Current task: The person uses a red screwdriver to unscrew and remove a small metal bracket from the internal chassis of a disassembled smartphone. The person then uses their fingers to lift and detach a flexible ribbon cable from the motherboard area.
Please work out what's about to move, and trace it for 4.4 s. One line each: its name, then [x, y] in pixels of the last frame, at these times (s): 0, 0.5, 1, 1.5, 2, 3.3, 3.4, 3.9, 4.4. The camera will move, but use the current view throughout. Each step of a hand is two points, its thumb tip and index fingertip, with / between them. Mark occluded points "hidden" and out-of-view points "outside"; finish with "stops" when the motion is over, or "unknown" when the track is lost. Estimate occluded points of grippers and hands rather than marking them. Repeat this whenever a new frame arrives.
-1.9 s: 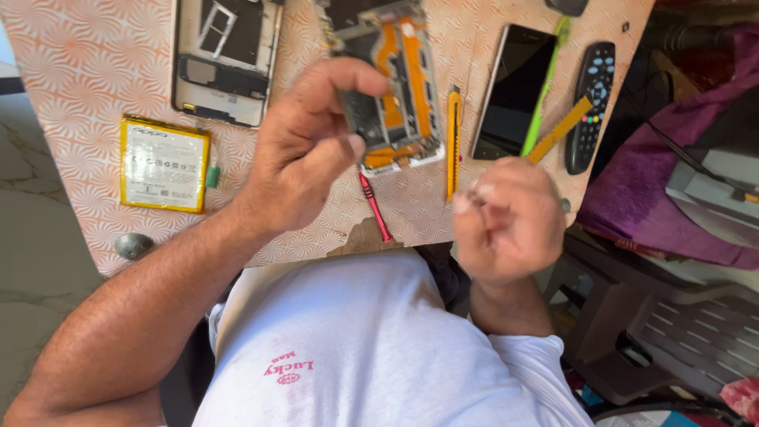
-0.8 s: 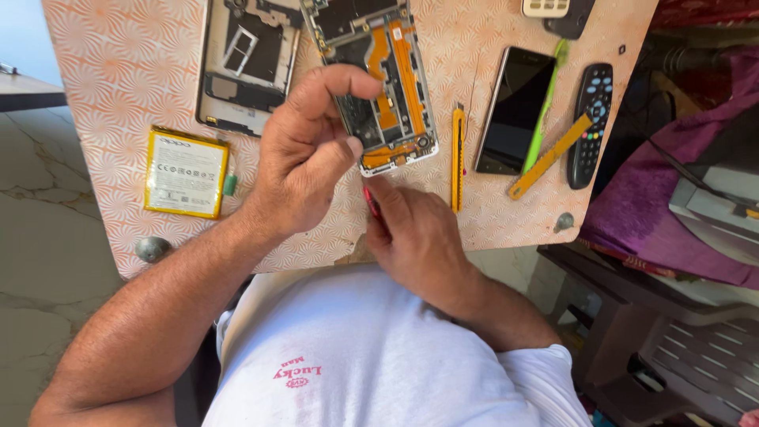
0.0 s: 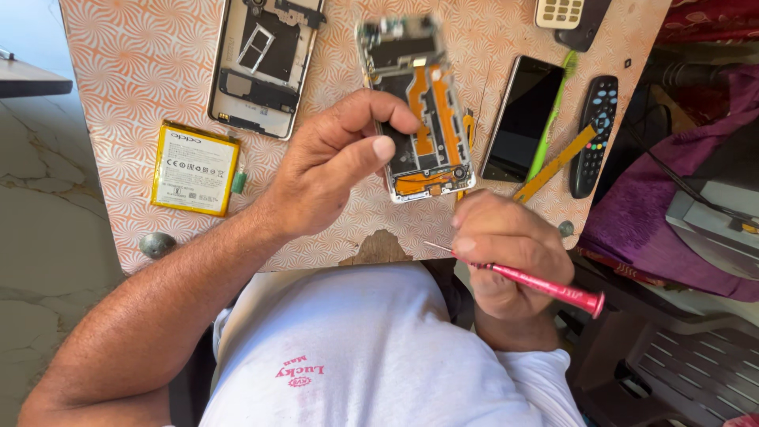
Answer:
red screwdriver: [528, 280] [479, 261] [457, 256] [458, 255] [461, 252] [470, 243] [470, 243] [469, 238] [469, 236]
left hand: [386, 146]/[411, 128] [394, 162]/[417, 152] [391, 161]/[416, 150] [393, 160]/[419, 149] [387, 183]/[418, 151] [397, 190]/[413, 157] [398, 188]/[414, 156] [395, 185]/[410, 154] [394, 183]/[410, 152]
right hand: [485, 279]/[473, 243] [440, 245]/[451, 224] [421, 243]/[433, 227] [425, 243]/[435, 229] [430, 238]/[442, 225] [440, 223]/[453, 214] [440, 223]/[453, 214] [439, 217]/[452, 208] [439, 216]/[452, 206]

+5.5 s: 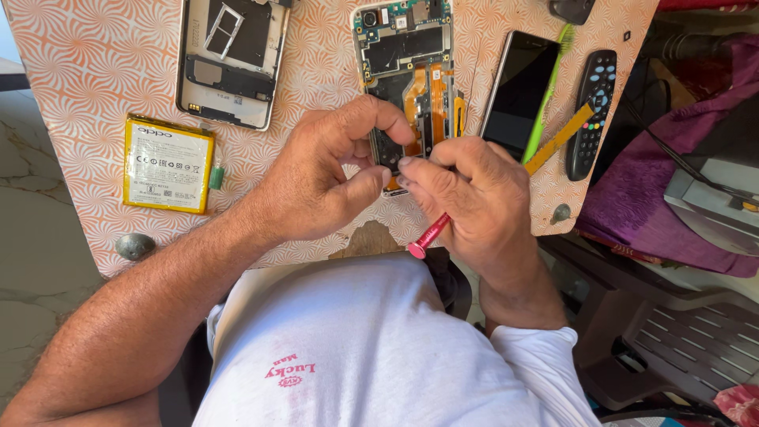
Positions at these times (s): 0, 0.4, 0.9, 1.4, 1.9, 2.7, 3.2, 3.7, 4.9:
red screwdriver: [439, 224] [487, 242] [454, 244] [454, 240] [460, 236] [467, 228] [470, 224] stops
left hand: [381, 172]/[400, 139] [375, 173]/[401, 137] [381, 169]/[403, 129] [384, 166]/[406, 134] [383, 169]/[406, 134] [380, 183]/[402, 150] [375, 183]/[402, 151] [382, 188]/[401, 153] [377, 178]/[394, 147]
right hand: [402, 184]/[406, 164] [440, 183]/[451, 169] [416, 223]/[445, 221] [416, 224]/[443, 218] [422, 220]/[450, 212] [428, 214]/[459, 205] [434, 213]/[462, 200] [438, 207]/[464, 192] [438, 204]/[466, 195]

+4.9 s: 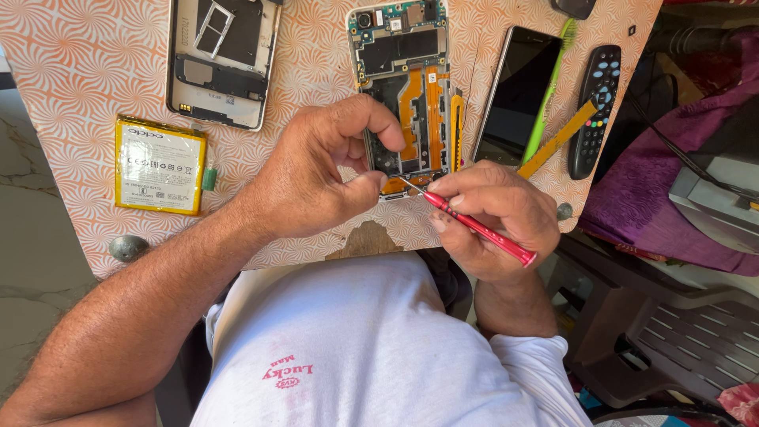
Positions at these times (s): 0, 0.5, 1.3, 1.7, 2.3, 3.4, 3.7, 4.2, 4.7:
disassembled smartphone chassis: [403, 98] [399, 90] [395, 87] [395, 87] [396, 85] [409, 97] stops
red screwdriver: [472, 223] [543, 230] [457, 190] [459, 188] [475, 185] [478, 204] stops
left hand: [375, 180]/[392, 148] [380, 174]/[392, 143] [380, 169]/[392, 136] [381, 169]/[393, 138] [381, 173]/[393, 139] [382, 188]/[397, 155] [382, 188]/[396, 157] [376, 178]/[391, 162] [394, 182]/[394, 158]
right hand: [436, 206]/[465, 197] [508, 204]/[508, 196] [406, 170]/[411, 149] [410, 170]/[414, 154] [417, 173]/[421, 157] [425, 190]/[424, 174] stops

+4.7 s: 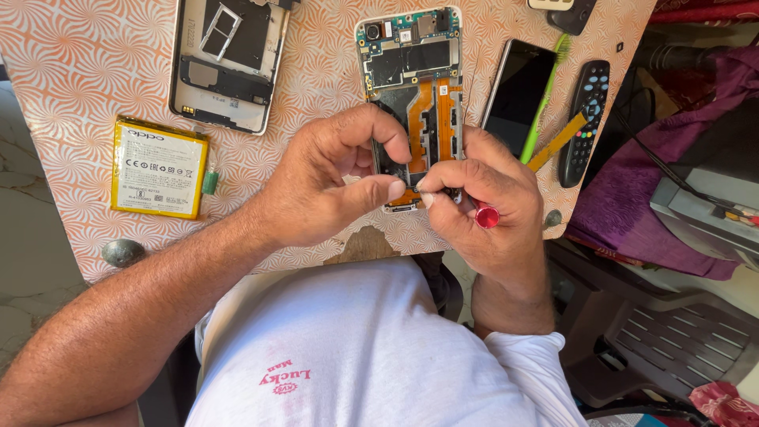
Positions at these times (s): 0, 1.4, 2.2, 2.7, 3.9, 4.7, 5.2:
red screwdriver: [480, 213] [479, 205] [484, 203] [484, 202] [483, 187] [485, 181] [492, 186]
left hand: [398, 187]/[398, 163] [397, 187]/[396, 160] [396, 188]/[398, 162] [395, 192]/[398, 164] [398, 189]/[400, 164] [388, 177]/[403, 163] [369, 175]/[398, 166]
right hand: [428, 198]/[428, 183] [424, 195]/[428, 179] [429, 193]/[434, 175] [430, 193]/[435, 176] [431, 180]/[457, 126] [436, 180]/[451, 138] [440, 185]/[458, 147]

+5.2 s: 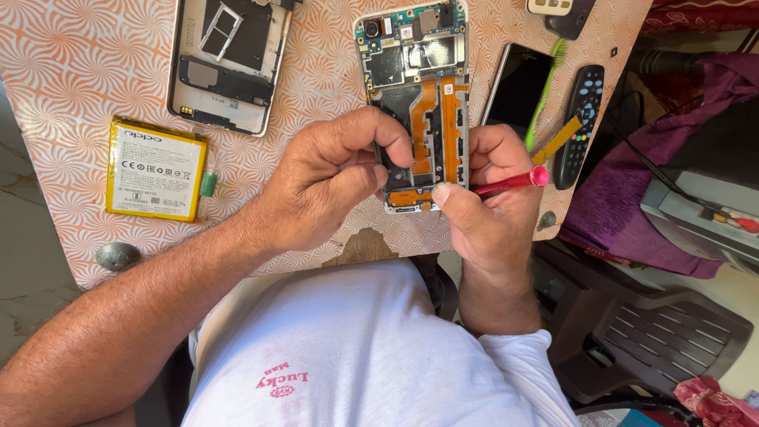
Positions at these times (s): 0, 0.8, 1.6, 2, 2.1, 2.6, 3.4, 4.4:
disassembled smartphone chassis: [416, 106] [426, 105] [426, 106] [429, 107] [424, 106] [433, 114] [444, 122] [443, 116]
red screwdriver: [493, 187] [501, 187] [497, 188] [504, 189] [507, 191] [507, 200] [504, 209] [510, 206]
left hand: [371, 175]/[400, 166] [401, 180]/[399, 170] [401, 185]/[398, 171] [403, 186]/[401, 174] [402, 184]/[400, 169] [398, 186]/[401, 176] [396, 184]/[404, 178] [386, 181]/[410, 177]
right hand: [441, 185]/[459, 148] [445, 187]/[460, 149] [449, 193]/[460, 148] [472, 190]/[465, 152] [476, 188]/[465, 153] [479, 200]/[467, 154] [476, 211]/[471, 159] [481, 204]/[476, 159]

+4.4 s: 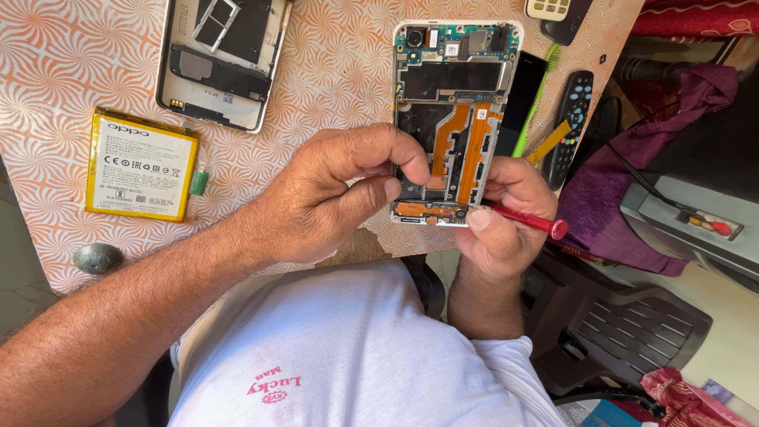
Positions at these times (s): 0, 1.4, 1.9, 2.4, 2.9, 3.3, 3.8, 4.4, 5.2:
disassembled smartphone chassis: [448, 122] [434, 114] [429, 114] [428, 110] [423, 106] [423, 108] [389, 115] [377, 117] [366, 117]
red screwdriver: [510, 213] [510, 207] [508, 205] [503, 205] [502, 204] [501, 209] [484, 216] [472, 218] [459, 230]
left hand: [390, 188]/[415, 184] [386, 181]/[417, 169] [383, 178]/[412, 166] [380, 181]/[404, 188] [371, 183]/[404, 183] [397, 184]/[415, 171] [387, 170]/[407, 160] [404, 192]/[393, 169] [407, 192]/[380, 173]
right hand: [482, 211]/[477, 165] [475, 203]/[476, 137] [472, 198]/[474, 134] [462, 197]/[477, 134] [463, 196]/[465, 146] [461, 193]/[469, 148] [442, 199]/[460, 158] [431, 203]/[459, 170] [417, 205]/[443, 184]

